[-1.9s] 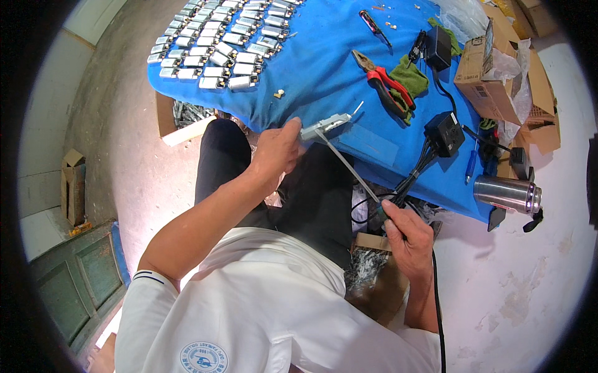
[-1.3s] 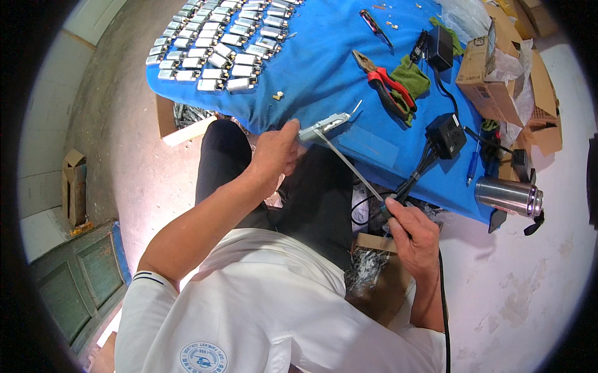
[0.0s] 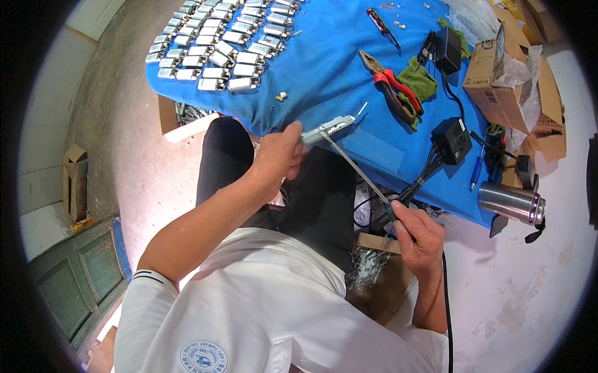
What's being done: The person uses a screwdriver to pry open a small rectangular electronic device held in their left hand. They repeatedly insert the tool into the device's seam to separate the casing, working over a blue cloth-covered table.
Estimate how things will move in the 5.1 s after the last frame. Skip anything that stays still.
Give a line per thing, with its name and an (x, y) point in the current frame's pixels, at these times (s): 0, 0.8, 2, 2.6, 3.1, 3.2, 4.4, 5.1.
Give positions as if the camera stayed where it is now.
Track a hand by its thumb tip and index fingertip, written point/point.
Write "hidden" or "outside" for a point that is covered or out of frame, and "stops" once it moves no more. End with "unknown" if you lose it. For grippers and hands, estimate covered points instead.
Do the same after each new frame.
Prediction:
right hand: (397, 224)/(397, 205) (397, 218)/(395, 197) (397, 221)/(397, 197) (392, 220)/(389, 196) (393, 225)/(389, 198) (387, 227)/(384, 200) (381, 230)/(379, 202) (394, 216)/(393, 195)

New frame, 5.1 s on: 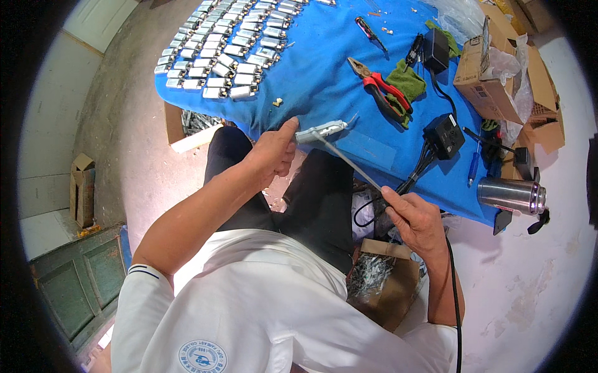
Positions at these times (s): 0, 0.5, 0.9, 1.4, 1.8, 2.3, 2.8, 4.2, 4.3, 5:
long screwdriver with teal handle: (368, 179) (370, 180) (370, 180) (371, 181) (369, 187) (369, 185) (381, 204) (378, 189) (375, 186) (343, 191)
silver metal latch-like device: (312, 132) (313, 135) (313, 135) (316, 141) (315, 142) (313, 142) (313, 136) (316, 153) (316, 150) (283, 139)
left hand: (296, 121)/(280, 146) (297, 122)/(282, 148) (297, 125)/(285, 150) (301, 126)/(291, 151) (300, 124)/(287, 149) (296, 128)/(284, 151) (293, 127)/(280, 148) (335, 167)/(334, 183) (333, 164)/(332, 180) (288, 144)/(281, 162)
right hand: (389, 211)/(386, 190) (396, 212)/(389, 187) (400, 219)/(390, 192) (399, 218)/(391, 190) (395, 221)/(387, 196) (393, 209)/(384, 194) (387, 235)/(400, 207) (343, 189)/(346, 191) (340, 189)/(343, 190) (360, 229)/(366, 206)

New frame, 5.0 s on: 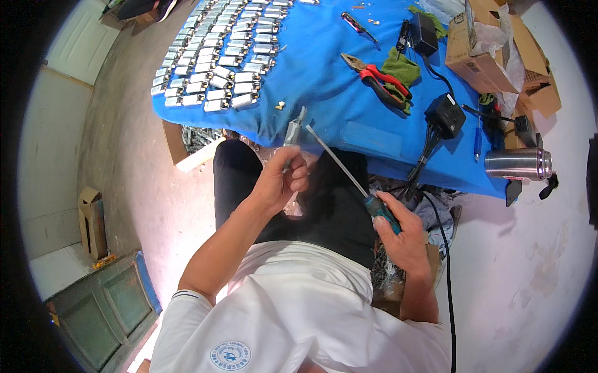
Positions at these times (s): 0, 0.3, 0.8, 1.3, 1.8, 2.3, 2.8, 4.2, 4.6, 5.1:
silver metal latch-like device: (291, 142) (294, 138) (304, 133) (306, 129) (305, 127) (306, 127) (306, 129) stops
left hand: (296, 146)/(292, 165) (301, 148)/(289, 167) (316, 148)/(300, 162) (317, 140)/(311, 157) (317, 140)/(312, 158) (315, 143)/(311, 160) (320, 137)/(307, 157) (323, 136)/(308, 157) (323, 139)/(307, 157) (324, 142)/(309, 159)
right hand: (378, 219)/(381, 196) (384, 228)/(382, 204) (384, 218)/(381, 196) (377, 217)/(373, 191) (376, 216)/(370, 191) (373, 213)/(367, 191) (367, 220)/(365, 196) (371, 218)/(367, 196) (380, 207)/(370, 190) (372, 213)/(372, 189)

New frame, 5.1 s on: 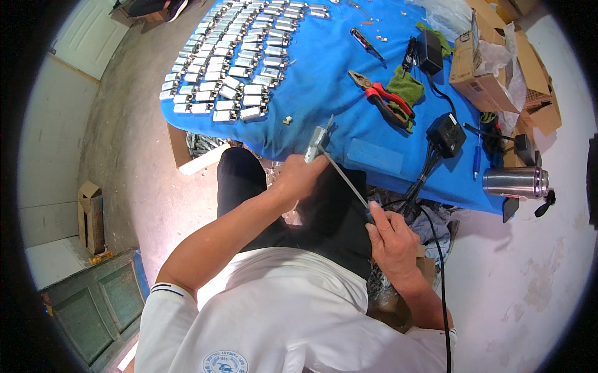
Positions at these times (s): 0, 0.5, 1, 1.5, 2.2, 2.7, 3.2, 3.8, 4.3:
long screwdriver with teal handle: (362, 199) (362, 197) (365, 206) (367, 208) (365, 202) (364, 194) (362, 211) (356, 207) (344, 211)
silver metal latch-like device: (315, 145) (316, 143) (314, 145) (318, 151) (324, 143) (329, 138) (326, 143) stops
left hand: (327, 157)/(312, 173) (330, 155)/(314, 170) (329, 157)/(315, 175) (321, 160)/(306, 180) (318, 145)/(314, 174) (328, 141)/(317, 171) (319, 148)/(309, 177) stops
right hand: (371, 227)/(372, 204) (374, 223)/(373, 200) (387, 219)/(370, 208) (389, 221)/(373, 210) (388, 220)/(370, 207) (371, 229)/(373, 203) (373, 246)/(374, 218) (360, 240)/(364, 216) (345, 245)/(351, 219)

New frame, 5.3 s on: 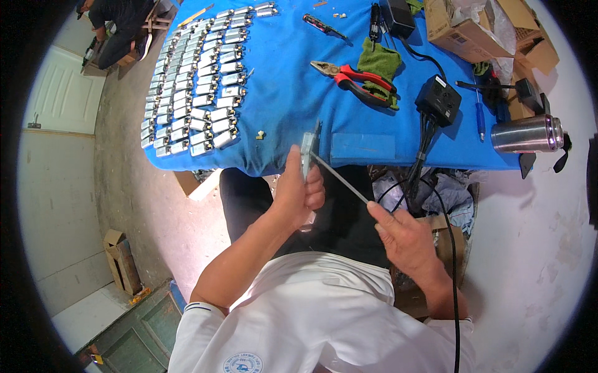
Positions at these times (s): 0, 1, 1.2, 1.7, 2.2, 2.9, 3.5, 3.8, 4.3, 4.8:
long screwdriver with teal handle: (361, 196) (363, 206) (359, 199) (355, 206) (349, 208) (361, 203) (361, 196) (363, 191) (361, 191) (361, 197)
silver metal latch-like device: (306, 151) (306, 152) (306, 148) (306, 146) (301, 140) (306, 149) (303, 149) (302, 147) (302, 148) (306, 146)
right hand: (380, 230)/(372, 207) (382, 241)/(376, 211) (383, 239)/(374, 212) (371, 241)/(365, 212) (366, 233)/(358, 213) (379, 237)/(373, 212) (382, 231)/(377, 206) (386, 225)/(378, 200) (391, 225)/(381, 200) (384, 232)/(377, 207)

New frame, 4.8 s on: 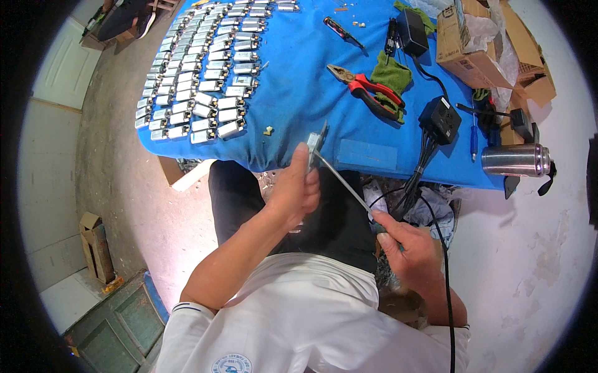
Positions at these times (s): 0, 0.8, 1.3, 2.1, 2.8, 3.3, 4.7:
long screwdriver with teal handle: (363, 203) (352, 204) (350, 226) (358, 211) (355, 211) (344, 222) (360, 217)
right hand: (382, 239)/(377, 214) (365, 235)/(361, 210) (364, 253)/(358, 224) (374, 237)/(367, 215) (369, 238)/(364, 217) (355, 245)/(347, 226) (374, 241)/(368, 221)

